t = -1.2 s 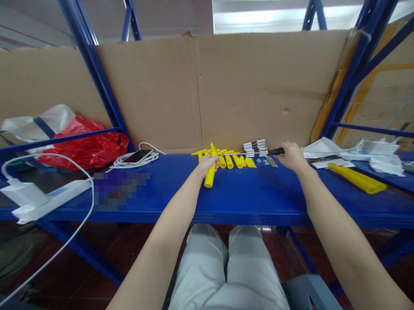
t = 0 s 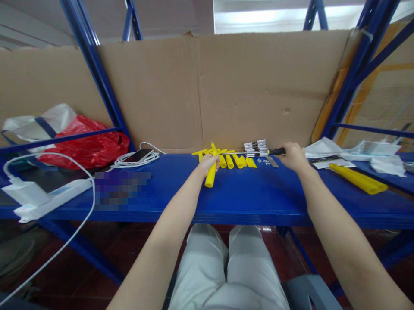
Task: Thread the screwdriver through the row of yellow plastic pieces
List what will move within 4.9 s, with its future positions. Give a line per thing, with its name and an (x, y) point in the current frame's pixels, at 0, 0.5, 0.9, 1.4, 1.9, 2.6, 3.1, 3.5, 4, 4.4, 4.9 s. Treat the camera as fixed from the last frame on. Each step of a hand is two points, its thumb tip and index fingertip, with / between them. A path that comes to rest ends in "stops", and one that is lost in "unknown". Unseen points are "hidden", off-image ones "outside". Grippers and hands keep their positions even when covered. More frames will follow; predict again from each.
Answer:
right hand: (273, 152)/(275, 151) (272, 152)/(275, 151) (275, 152)/(276, 151) (281, 149)/(279, 146) (274, 155)/(276, 151) (272, 155)/(274, 154) (275, 153)/(275, 151) (276, 153)/(276, 150) (271, 154)/(277, 150) (272, 156)/(273, 152) (273, 157)/(272, 153)

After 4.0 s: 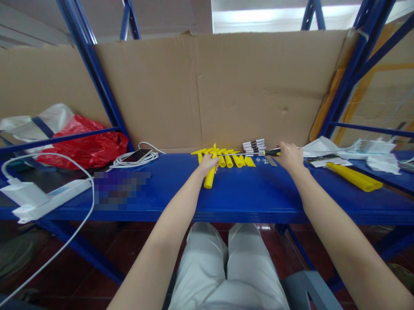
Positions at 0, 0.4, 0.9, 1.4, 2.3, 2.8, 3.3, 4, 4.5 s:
black and yellow screwdriver: (265, 152) (263, 153) (262, 155) (262, 155) (261, 158) stops
right hand: (270, 153)/(275, 149) (270, 155)/(271, 151) (271, 156)/(270, 152) (270, 156)/(270, 154) (270, 161)/(270, 155) (269, 164)/(269, 161) (267, 163)/(267, 161) stops

